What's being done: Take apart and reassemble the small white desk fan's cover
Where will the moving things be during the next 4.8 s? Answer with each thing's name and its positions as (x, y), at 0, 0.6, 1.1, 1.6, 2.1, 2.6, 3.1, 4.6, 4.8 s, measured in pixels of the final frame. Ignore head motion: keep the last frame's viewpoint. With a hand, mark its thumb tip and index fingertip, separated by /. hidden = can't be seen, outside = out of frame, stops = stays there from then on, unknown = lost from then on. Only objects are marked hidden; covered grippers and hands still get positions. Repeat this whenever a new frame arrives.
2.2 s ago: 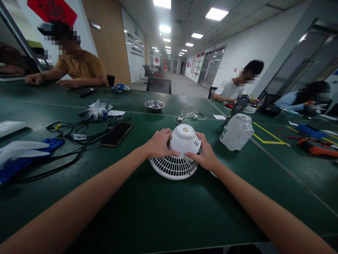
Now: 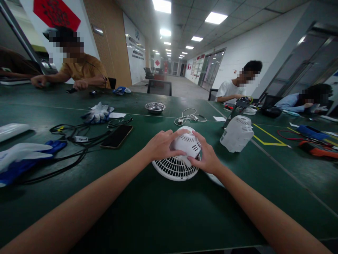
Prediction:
white desk fan body with round grille: (176, 164) (177, 151) (182, 143) (183, 145) (174, 140) stops
white vented motor cover: (187, 144) (193, 135) (194, 141) (210, 133) (215, 139) (215, 139) (215, 139) hidden hidden
white vented motor cover: (242, 128) (242, 128) (242, 128) (242, 128) (244, 126) (241, 126) (229, 118) hidden (231, 122)
stack of nested white motor covers: (236, 135) (236, 135) (236, 135) (236, 135) (240, 133) (237, 133) (223, 127) (243, 136) (243, 136)
left hand: (183, 152)/(185, 130) (156, 122)/(163, 131) (167, 130)/(167, 132) (169, 135)/(168, 136) (163, 133)/(161, 135) stops
right hand: (188, 157)/(192, 131) (193, 148)/(201, 129) (200, 139)/(191, 142) (209, 138)/(216, 127) (224, 134)/(232, 124) (230, 135)/(247, 133) (219, 128)/(235, 125) unknown

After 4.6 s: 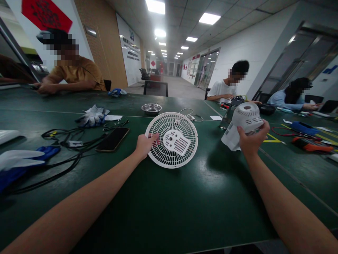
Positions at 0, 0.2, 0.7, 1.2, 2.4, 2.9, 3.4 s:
white desk fan body with round grille: (172, 140) (171, 140) (172, 140) (173, 141) (173, 154) (173, 154) (172, 160)
white vented motor cover: hidden (226, 121) (204, 135) (205, 136) (202, 135) (199, 133) (184, 136)
left hand: (159, 134)/(158, 136) (159, 134)/(158, 135) (159, 134)/(158, 136) (160, 133)/(158, 135) (162, 137)/(165, 139) (161, 135)/(161, 134) (173, 139)/(175, 132)

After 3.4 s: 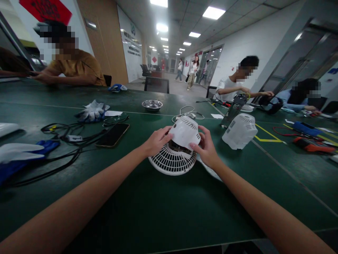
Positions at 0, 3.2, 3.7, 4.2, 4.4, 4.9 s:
white vented motor cover: (185, 133) (182, 139) (181, 139) (182, 139) (182, 139) (185, 138)
left hand: (174, 136)/(176, 130) (175, 152)/(176, 134) (176, 157)/(176, 120) (178, 156)/(179, 128) (178, 157)/(180, 128) (181, 150)/(180, 125)
right hand: (191, 144)/(198, 127) (183, 152)/(190, 128) (188, 156)/(190, 129) (189, 157)/(188, 130) (189, 157)/(188, 130) (186, 152)/(193, 127)

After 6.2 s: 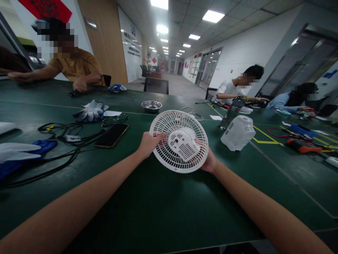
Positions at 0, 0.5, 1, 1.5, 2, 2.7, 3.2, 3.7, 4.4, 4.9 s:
white vented motor cover: (190, 141) (203, 138) (213, 136) (213, 136) (213, 136) hidden hidden hidden hidden hidden
white vented motor cover with QR sticker: (243, 127) (243, 127) (244, 127) (238, 125) (244, 111) (239, 117) (242, 119) (242, 118) (200, 134) (197, 132)
stack of nested white motor covers: (237, 134) (237, 134) (240, 134) (235, 131) (235, 120) (231, 127) (233, 129) (232, 133) stops

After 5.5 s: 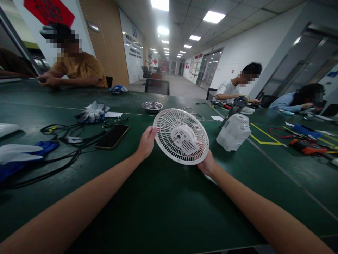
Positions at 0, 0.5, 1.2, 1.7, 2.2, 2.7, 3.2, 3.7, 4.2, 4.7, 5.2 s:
white desk fan body with round grille: (181, 137) (173, 151) (172, 152) (172, 152) (172, 153) (172, 156) (171, 167) (171, 167) (170, 166) (177, 163) (177, 164)
white vented motor cover with QR sticker: (197, 133) (197, 133) (197, 134) (198, 131) (185, 133) (183, 138) (182, 143) stops
left hand: (156, 127)/(160, 130) (159, 130)/(166, 137) (162, 136)/(166, 137) (162, 136)/(166, 137) (162, 136)/(165, 137) (165, 135)/(166, 126) (175, 155)/(177, 141) (176, 154)/(176, 142) (172, 155)/(175, 140) (175, 161)/(178, 127) (178, 160)/(178, 126)
right hand: (197, 140)/(190, 138) (187, 151)/(193, 137) (197, 143)/(202, 128) (208, 133)/(207, 130) (188, 148)/(198, 130) (187, 150)/(193, 130) (188, 155)/(190, 133) (184, 154)/(189, 132) (183, 154)/(189, 131) (188, 158)/(189, 132) (189, 160)/(188, 133)

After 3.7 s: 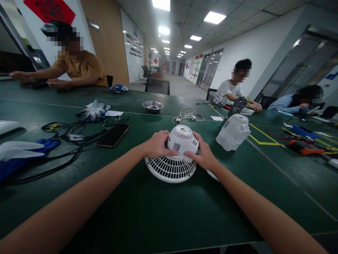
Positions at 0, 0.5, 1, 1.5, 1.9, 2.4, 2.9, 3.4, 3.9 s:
white desk fan body with round grille: (171, 165) (171, 164) (178, 161) (178, 162) (178, 163) (178, 154) (183, 140) stops
white vented motor cover with QR sticker: (183, 142) (182, 142) (182, 140) (182, 141) (183, 141) (186, 138) (197, 128) (194, 140) (206, 132)
left hand: (177, 153)/(177, 141) (172, 154)/(176, 139) (176, 159)/(179, 126) (179, 158)/(179, 125) (180, 160)/(180, 126) (169, 136)/(166, 124) (158, 125)/(163, 123) (170, 136)/(170, 136) (170, 138)/(169, 137)
right hand: (185, 153)/(190, 131) (183, 153)/(189, 130) (188, 157)/(190, 131) (190, 159)/(189, 132) (189, 159)/(189, 133) (190, 149)/(196, 127) (198, 140)/(202, 128) (194, 142)/(187, 141) (205, 136)/(211, 127)

